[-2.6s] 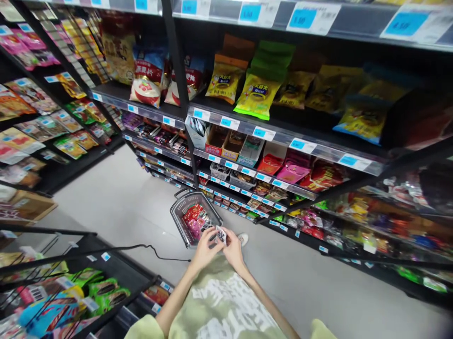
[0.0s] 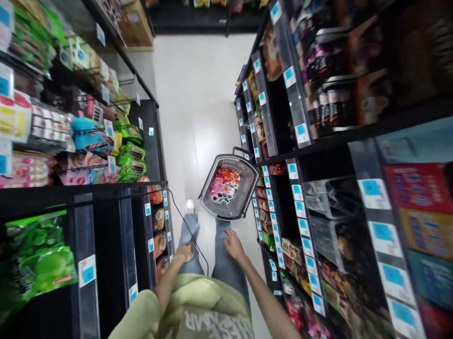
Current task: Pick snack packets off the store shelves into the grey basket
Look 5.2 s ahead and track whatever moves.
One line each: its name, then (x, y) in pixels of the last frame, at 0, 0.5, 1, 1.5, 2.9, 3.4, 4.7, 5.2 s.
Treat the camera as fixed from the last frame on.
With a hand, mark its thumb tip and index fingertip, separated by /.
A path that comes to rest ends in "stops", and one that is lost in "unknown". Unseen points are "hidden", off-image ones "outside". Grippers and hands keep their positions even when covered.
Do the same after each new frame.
small white braised egg packet: hidden hidden hidden hidden (219, 200) (223, 198) hidden outside
left hand: (195, 249)/(193, 246) (182, 240)/(177, 233) (178, 232)/(175, 229) (177, 230)/(175, 226) (181, 230)/(177, 229) (182, 236)/(178, 236) unknown
right hand: (225, 239)/(222, 232) (228, 202)/(232, 197) (218, 199)/(228, 194) (215, 200)/(218, 195) (218, 197)/(220, 198) (225, 195)/(224, 195) unknown

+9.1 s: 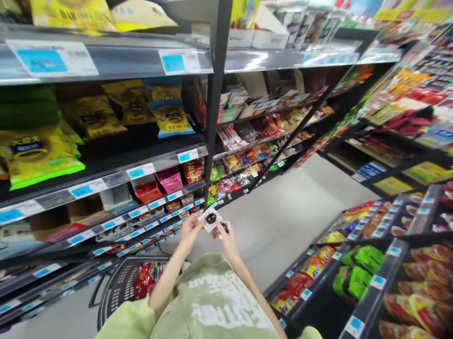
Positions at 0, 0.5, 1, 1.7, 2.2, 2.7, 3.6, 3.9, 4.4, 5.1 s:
small white braised egg packet: (210, 218) (226, 220) (246, 224) (238, 234) (234, 228) (241, 233) (221, 234) (188, 233) (126, 249) hidden
small white braised egg packet: (224, 228) (234, 232) (253, 239) (262, 239) (248, 244) (254, 239) (236, 237) (211, 245) (195, 259) (173, 252)
left hand: (206, 219)/(204, 216) (221, 212)/(220, 208) (245, 226)/(251, 218) (240, 226)/(240, 229) unknown
right hand: (217, 223)/(217, 226) (222, 227)/(223, 230) (244, 233)/(243, 232) (270, 231)/(254, 228) (232, 247)/(238, 231) (246, 232)/(244, 233) (228, 234)/(227, 232) (208, 238)/(206, 235) (194, 252)/(194, 252) (172, 250)/(176, 245)

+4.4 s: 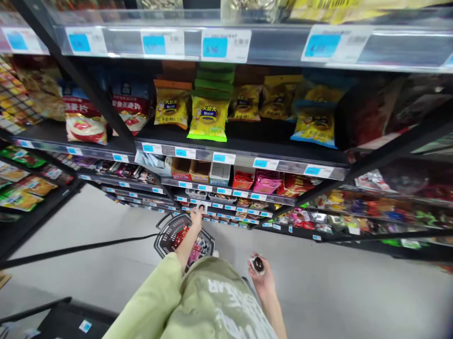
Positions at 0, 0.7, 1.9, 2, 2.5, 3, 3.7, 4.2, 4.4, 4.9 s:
small white braised egg packet: (258, 265) (242, 242) (233, 242) (232, 242) (231, 238) (205, 205) hidden hidden hidden hidden
left hand: (199, 205)/(199, 206) (232, 249)/(234, 242) (234, 247)/(233, 240) (230, 244)/(230, 240) (225, 239)/(228, 242) (205, 204)/(201, 203) (213, 235)/(213, 232) (190, 270)/(188, 269) (199, 311)/(197, 311) unknown
right hand: (259, 257)/(258, 256) (244, 239)/(245, 237) (236, 247)/(237, 241) (236, 245)/(235, 242) (236, 243)/(235, 243) (240, 245)/(240, 244) (241, 255)/(241, 254) (223, 260)/(223, 260) (225, 267)/(226, 267) (251, 297)/(253, 299)

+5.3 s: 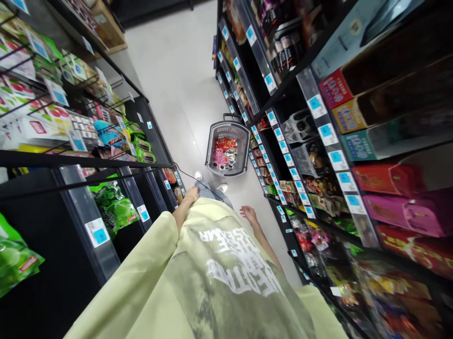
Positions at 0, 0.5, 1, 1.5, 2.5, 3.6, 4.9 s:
small white braised egg packet: hidden hidden hidden hidden hidden (223, 164) (203, 172)
small white braised egg packet: hidden hidden hidden hidden hidden (225, 163) (233, 192)
left hand: (202, 194)/(200, 191) (201, 186)/(201, 184) (194, 170)/(192, 167) (211, 161)/(208, 159) (214, 166)/(211, 164) (210, 166)/(209, 163) (204, 174)/(206, 169)
right hand: (243, 208)/(242, 208) (220, 188)/(218, 188) (216, 172)/(216, 171) (223, 161)/(222, 158) unknown

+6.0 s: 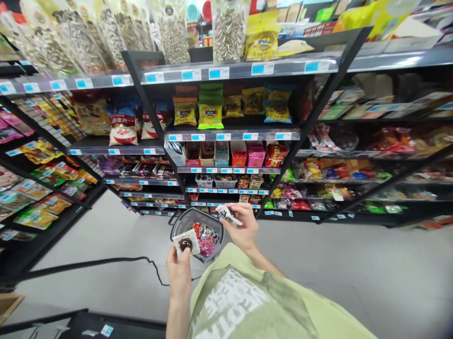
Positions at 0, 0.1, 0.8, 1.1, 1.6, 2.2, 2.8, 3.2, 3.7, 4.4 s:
small white braised egg packet: (186, 245) (187, 245) (192, 239) (193, 238) (188, 244) (189, 242) (188, 248) (180, 259) (191, 248) (188, 254)
small white braised egg packet: (227, 215) (228, 211) (235, 216) (235, 219) (232, 220) (217, 218) (215, 211) (206, 205) (217, 201) hidden
left hand: (188, 246)/(182, 239) (188, 246)/(183, 239) (191, 242)/(183, 232) (200, 244)/(189, 231) (189, 245)/(186, 241) (186, 243)/(188, 234) (184, 245)/(187, 245) (177, 248)/(183, 253) (189, 245)/(191, 248) (185, 250)/(187, 249)
right hand: (223, 219)/(232, 210) (225, 216)/(231, 207) (237, 207)/(222, 201) (238, 210)/(222, 202) (235, 210)/(217, 205) (216, 220)/(215, 204) (213, 211)/(212, 199) (209, 200)/(202, 202) (216, 199)/(216, 200) (197, 203)/(197, 202)

